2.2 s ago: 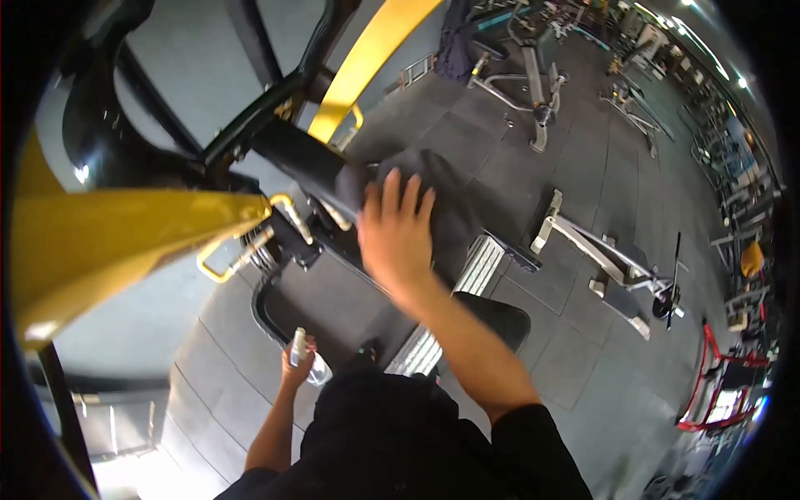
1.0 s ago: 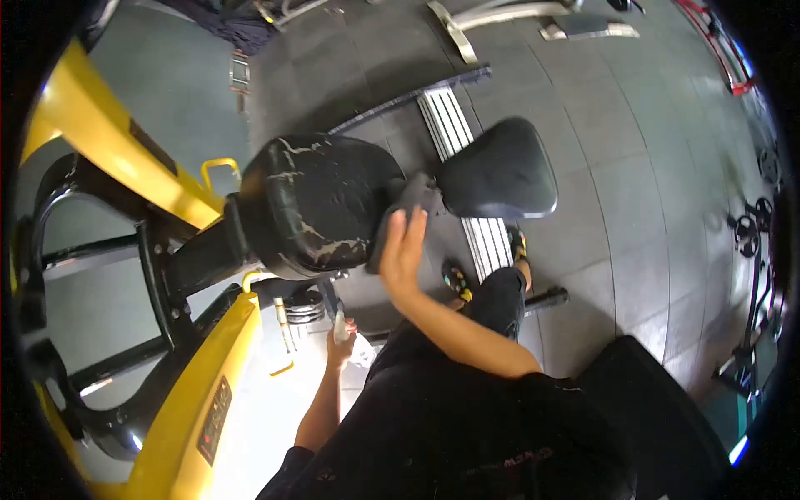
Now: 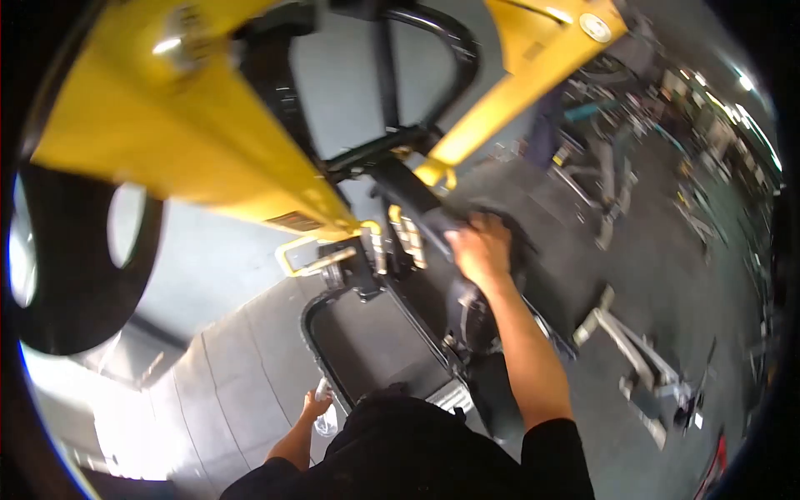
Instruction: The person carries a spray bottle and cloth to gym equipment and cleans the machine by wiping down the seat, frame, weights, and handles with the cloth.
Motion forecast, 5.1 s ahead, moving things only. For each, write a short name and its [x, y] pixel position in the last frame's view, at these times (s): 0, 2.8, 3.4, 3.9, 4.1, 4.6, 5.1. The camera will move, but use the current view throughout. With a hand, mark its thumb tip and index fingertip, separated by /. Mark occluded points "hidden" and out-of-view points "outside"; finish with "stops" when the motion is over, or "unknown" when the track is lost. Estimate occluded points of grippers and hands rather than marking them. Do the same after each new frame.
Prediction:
dark grey cleaning cloth: [481, 227] hidden hidden hidden hidden hidden [730, 406]
clear spray bottle with white nozzle: [325, 410] hidden hidden hidden hidden hidden [728, 391]
left hand: [331, 395]/[328, 391] [320, 457]/[328, 447] unknown

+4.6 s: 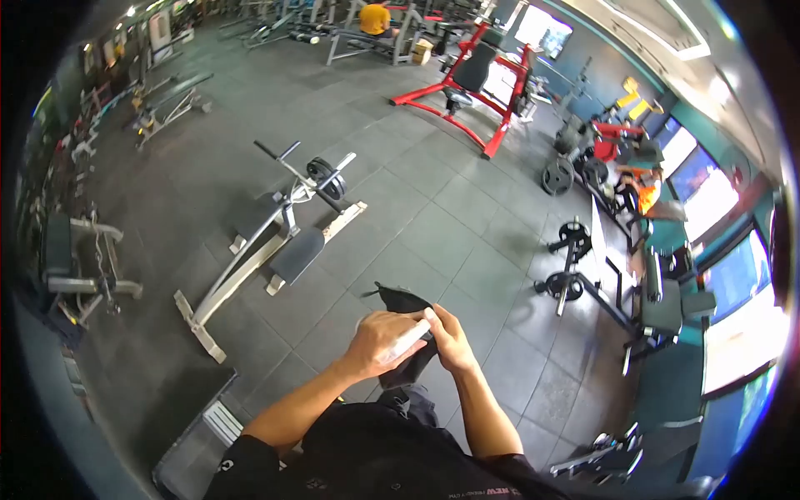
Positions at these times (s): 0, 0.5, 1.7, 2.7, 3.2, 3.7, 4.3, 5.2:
dark grey cleaning cloth: [406, 327] [271, 255] [93, 343] hidden hidden hidden hidden hidden
clear spray bottle with white nozzle: [402, 341] [240, 272] [85, 343] [100, 462] hidden [110, 487] [119, 482] outside
left hand: [420, 341]/[421, 326] [259, 259]/[255, 252] [84, 331]/[77, 334] [101, 470]/[105, 477] unknown
right hand: [425, 315]/[415, 317] [271, 229]/[271, 235] [125, 356]/[122, 356] unknown

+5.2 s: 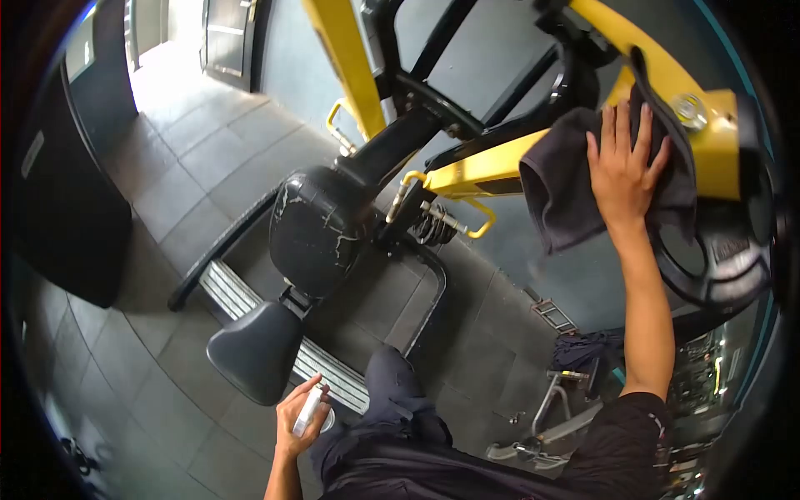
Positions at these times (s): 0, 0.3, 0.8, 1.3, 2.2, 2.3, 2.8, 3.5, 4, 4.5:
dark grey cleaning cloth: [598, 172] [478, 188] hidden hidden [389, 185] [391, 186] [390, 187] [390, 205] [397, 180] [410, 186]
clear spray bottle with white nozzle: [314, 414] [307, 385] [342, 348] [368, 319] [358, 321] [358, 320] [400, 278] [382, 276] stops
left hand: [328, 407]/[326, 400] [319, 379]/[316, 371] [360, 333]/[349, 323] [374, 316]/[372, 316] [365, 318]/[364, 318] [365, 317]/[363, 313] [408, 272]/[405, 269] [388, 269]/[385, 266] stops
right hand: [587, 137]/[604, 107] [469, 196]/[472, 181] [419, 200]/[412, 192] [408, 217]/[414, 217] [397, 184]/[410, 177] [397, 184]/[410, 178] [398, 184]/[406, 178] [394, 192]/[393, 189] [400, 176]/[403, 174] [409, 182]/[423, 173]

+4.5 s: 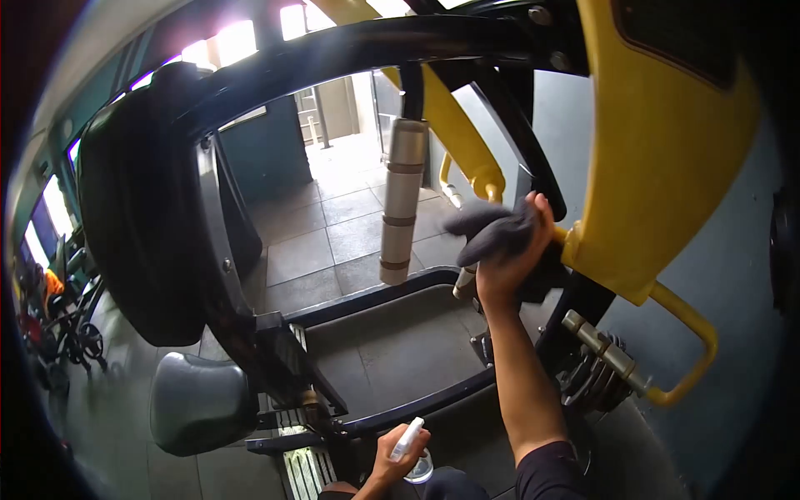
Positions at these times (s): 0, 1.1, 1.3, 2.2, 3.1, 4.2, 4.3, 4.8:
dark grey cleaning cloth: [498, 235] [542, 59] [483, 80] [221, 265] [198, 167] [173, 106] [216, 93] [261, 244]
clear spray bottle with white nozzle: [412, 452] [397, 452] [389, 449] [357, 457] hidden [395, 444] [396, 443] [388, 442]
left hand: [428, 435]/[426, 437] [408, 434]/[407, 424] [401, 434]/[401, 424] [370, 437]/[369, 440] [418, 451]/[413, 437] [409, 441]/[404, 440] [409, 440]/[405, 442] [400, 440]/[394, 436]
right hand: [495, 222]/[533, 197] [517, 33]/[493, 26] [497, 35]/[473, 23] [207, 281]/[205, 234] [177, 215]/[205, 158] [167, 134]/[155, 67] [199, 137]/[207, 70] [247, 263]/[262, 232]

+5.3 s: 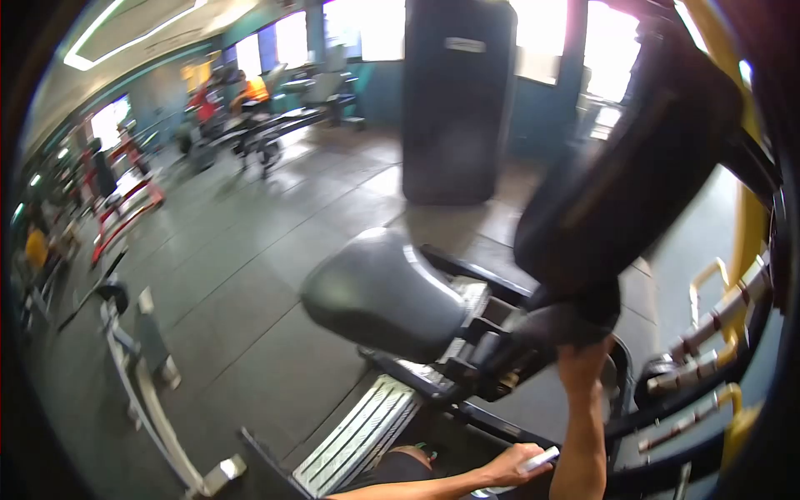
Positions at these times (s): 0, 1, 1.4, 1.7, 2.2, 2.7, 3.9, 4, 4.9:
dark grey cleaning cloth: [572, 315] [738, 120] hidden [739, 258] [735, 254] [732, 242] [743, 256] [739, 254] [595, 331]
clear spray bottle with white nozzle: [535, 464] [549, 455] [541, 459] [543, 471] [536, 474] [530, 477] [534, 466] [533, 466] [493, 440]
left hand: [549, 465]/[539, 463] [571, 452]/[568, 448] [563, 459]/[560, 454] [562, 472]/[557, 467] [557, 474]/[552, 471] [550, 474]/[546, 468] [560, 468]/[548, 467] [557, 470]/[546, 467] [511, 435]/[508, 432]

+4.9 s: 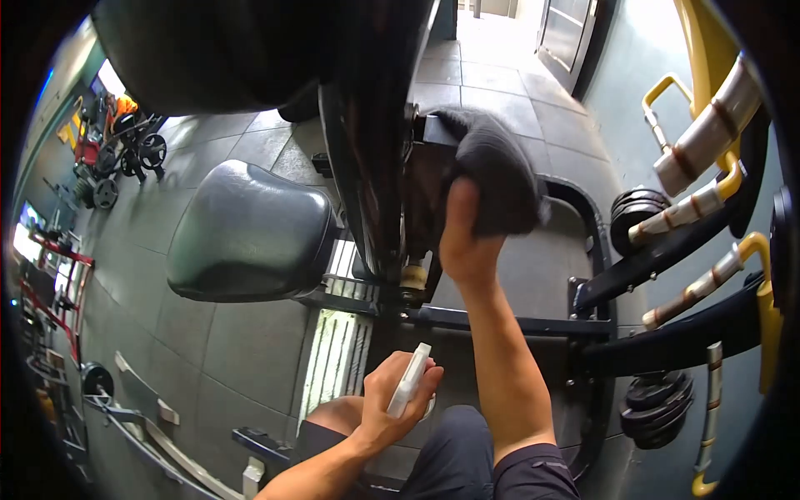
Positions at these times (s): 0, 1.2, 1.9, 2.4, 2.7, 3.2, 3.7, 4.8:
dark grey cleaning cloth: [491, 172] [349, 292] [375, 313] [287, 299] [317, 305] [291, 300] [367, 309] [419, 308]
clear spray bottle with white nozzle: [410, 385] [427, 480] [399, 486] [371, 481] [358, 488] [345, 479] [373, 485] [386, 480]
left hand: [435, 371]/[431, 366] outside outside outside outside outside outside outside
right hand: [451, 186]/[451, 161] [371, 303]/[351, 285] [372, 334]/[364, 316] [302, 313]/[290, 298] [320, 324]/[308, 305] [301, 328]/[302, 317] [360, 322]/[345, 306] [408, 319]/[423, 294]

